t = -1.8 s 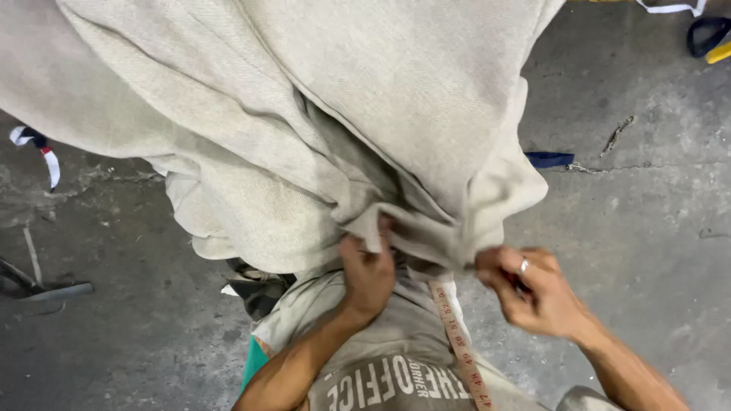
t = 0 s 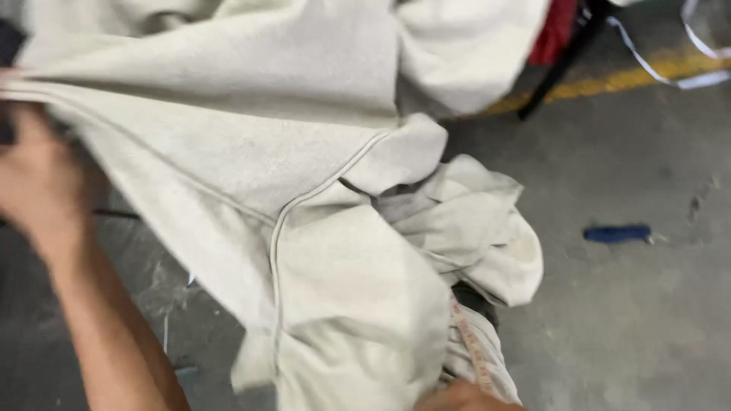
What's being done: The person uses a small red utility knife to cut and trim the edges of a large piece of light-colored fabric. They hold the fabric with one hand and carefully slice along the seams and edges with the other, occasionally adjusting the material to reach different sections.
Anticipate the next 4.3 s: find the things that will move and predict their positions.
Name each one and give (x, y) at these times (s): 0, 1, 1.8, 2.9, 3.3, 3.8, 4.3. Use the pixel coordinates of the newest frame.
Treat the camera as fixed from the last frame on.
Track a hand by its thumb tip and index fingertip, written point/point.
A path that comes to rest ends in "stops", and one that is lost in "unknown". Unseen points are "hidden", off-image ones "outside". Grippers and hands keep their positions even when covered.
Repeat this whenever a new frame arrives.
large light beige fabric: (320, 171) (298, 153) (416, 204) (361, 190) (335, 183) (309, 192) (324, 191)
left hand: (43, 113)/(41, 100) outside (214, 271)/(165, 196) (306, 286)/(311, 284) (405, 241)/(386, 233) (373, 284)/(375, 272) (379, 251)/(378, 244)
right hand: (474, 385)/(462, 388) (391, 344)/(388, 339) (601, 207)/(611, 205) (575, 249)/(572, 252) (445, 262)/(448, 225) (414, 283)/(408, 274) (415, 272)/(415, 242)

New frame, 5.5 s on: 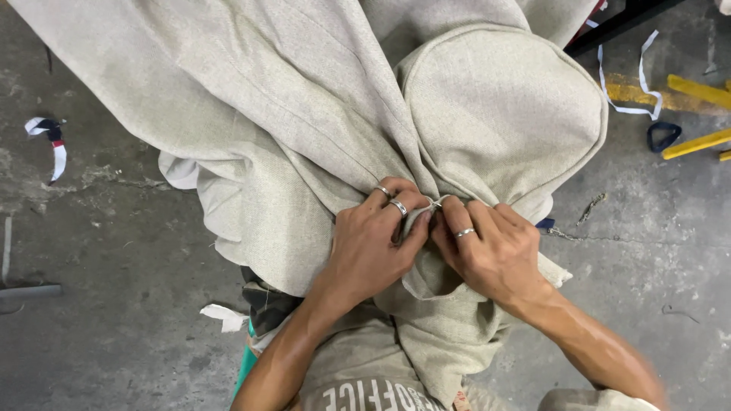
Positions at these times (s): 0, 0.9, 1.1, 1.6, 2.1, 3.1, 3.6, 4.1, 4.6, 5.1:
small red utility knife: (440, 205) (476, 227) (445, 194) (444, 192) (472, 208) (436, 182) (456, 201) (473, 205) (425, 180) (445, 203)
left hand: (429, 214)/(429, 209) (420, 201)/(428, 190) (420, 199)/(432, 188) (421, 202)/(433, 189) (419, 199)/(417, 200) (412, 192)/(423, 182) (428, 198)/(414, 189) (407, 195)/(408, 185) (401, 194)/(411, 179) (381, 192)/(385, 172)
right hand: (441, 216)/(446, 205) (451, 227)/(464, 205) (447, 209)/(453, 196) (446, 203)/(451, 191) (457, 203)/(462, 187) (439, 192)/(445, 179) (442, 204)/(444, 179) (447, 207)/(461, 183) (429, 188)/(434, 176) (447, 215)/(451, 195)

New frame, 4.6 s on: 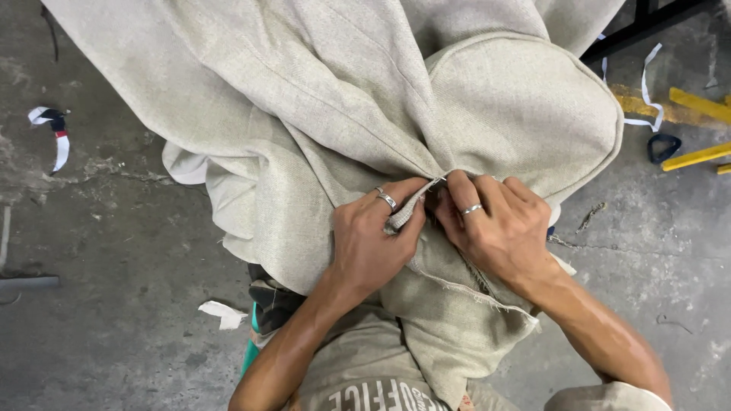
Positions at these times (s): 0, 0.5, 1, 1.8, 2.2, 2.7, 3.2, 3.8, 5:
small red utility knife: (443, 183) (461, 206) (480, 198) (426, 171) (427, 173) (452, 192) (457, 196) (408, 163) (404, 165)
left hand: (419, 196)/(431, 182) (399, 193)/(405, 173) (422, 187)/(423, 184) (404, 178)/(411, 173) (404, 179)/(413, 174) (409, 179)/(403, 174) (395, 175)/(397, 163) (387, 179)/(391, 168) (372, 171)/(382, 162)
right hand: (447, 191)/(452, 179) (463, 218)/(467, 198) (459, 191)/(459, 178) (432, 185)/(437, 170) (434, 184)/(440, 174) (439, 196)/(446, 163) (435, 198)/(454, 174) (412, 164)/(422, 161) (413, 177)/(418, 158)

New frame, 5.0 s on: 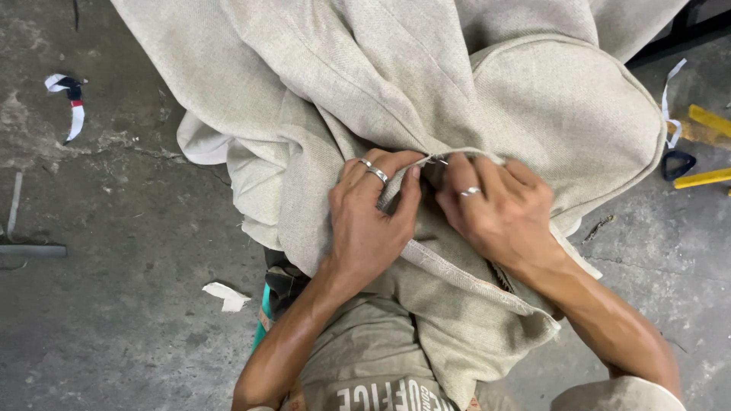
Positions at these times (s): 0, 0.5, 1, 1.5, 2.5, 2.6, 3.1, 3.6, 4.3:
small red utility knife: (441, 163) (503, 182) (426, 160) (426, 155) (453, 178) (451, 175) (422, 163) (410, 145) (469, 148)
left hand: (413, 167)/(425, 159) (403, 177)/(407, 172) (403, 164)/(410, 155) (404, 166)/(410, 156) (405, 152)/(401, 147) (401, 155)/(402, 153) (388, 156)/(390, 144) (390, 157)/(392, 152) (382, 158)/(383, 148)
right hand: (449, 176)/(457, 157) (488, 169)/(507, 151) (426, 170)/(440, 155) (422, 164)/(438, 154) (435, 168)/(439, 145) (435, 171)/(442, 150) (418, 169)/(435, 159) (408, 151)/(422, 144) (434, 148)/(467, 129)

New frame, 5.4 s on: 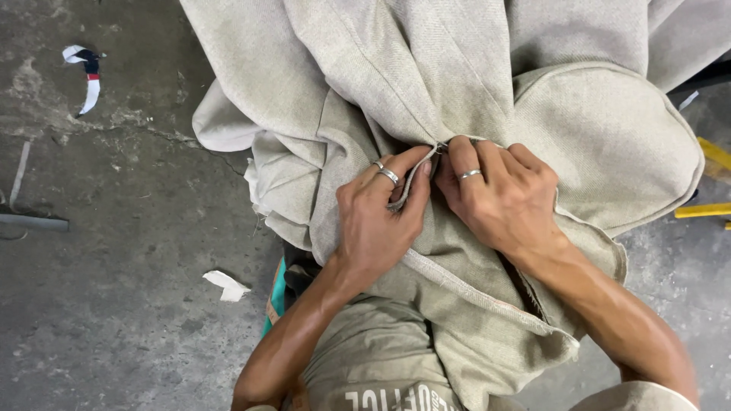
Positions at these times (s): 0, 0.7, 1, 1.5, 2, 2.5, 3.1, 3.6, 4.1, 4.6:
large light beige fabric: (451, 114) (460, 110) (453, 111) (447, 110) (450, 110) (444, 111) (434, 106) (433, 109) (437, 103) (425, 100)
small red utility knife: (442, 151) (496, 150) (443, 154) (439, 140) (484, 159) (433, 151) (419, 136) (445, 169) (471, 147) (413, 126)
left hand: (425, 165)/(429, 149) (410, 168)/(414, 166) (417, 153)/(419, 141) (416, 153)/(416, 148) (416, 160)/(409, 168) (402, 152)/(401, 131) (398, 154)/(401, 137) (392, 149)/(389, 135) (391, 143)/(394, 129) (385, 142)/(390, 123)
right hand: (452, 149)/(461, 158) (493, 144)/(493, 125) (444, 156)/(460, 150) (440, 144)/(451, 138) (490, 138)/(490, 127) (433, 160)/(447, 145) (415, 142)/(429, 128) (428, 153)/(438, 119) (440, 140)/(460, 113) (409, 132)/(425, 123)

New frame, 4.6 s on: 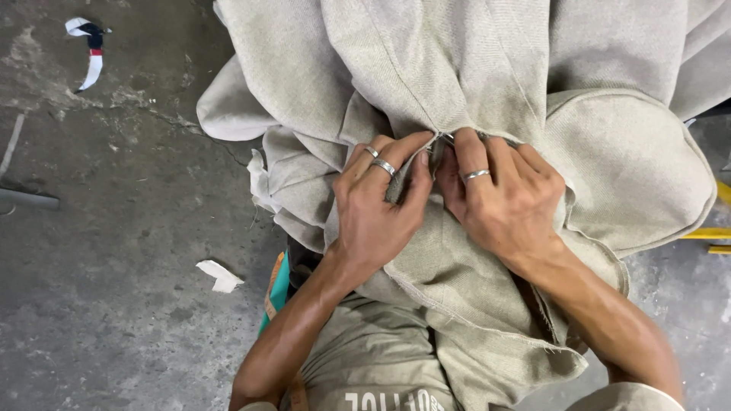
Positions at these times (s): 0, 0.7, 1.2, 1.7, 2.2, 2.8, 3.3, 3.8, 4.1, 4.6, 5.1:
large light beige fabric: (468, 114) (477, 108) (516, 162) (569, 152) (570, 149) (599, 159) (564, 147) (549, 140) (533, 91) (547, 66) (573, 79)
small red utility knife: (449, 138) (498, 153) (552, 251) (594, 325) (627, 384) (622, 400) (596, 393) (614, 342) (572, 274) (576, 255) (481, 308)
left hand: (423, 152)/(430, 135) (433, 154)/(432, 157) (305, 156)/(319, 142) (572, 211)/(548, 204) (420, 257)/(413, 269) (580, 305)/(613, 297) (533, 322)/(545, 309) (273, 166)/(290, 179) (313, 44)/(314, 20) outside outside
right hand: (445, 144)/(462, 136) (495, 136)/(511, 138) (585, 319)/(566, 301) (610, 349)/(605, 355) (617, 366)/(599, 358) (597, 371)/(589, 366) (568, 387)/(566, 390) (628, 331)/(609, 333) (532, 279)/(545, 235) (551, 241)/(544, 233) (466, 303)/(461, 290)

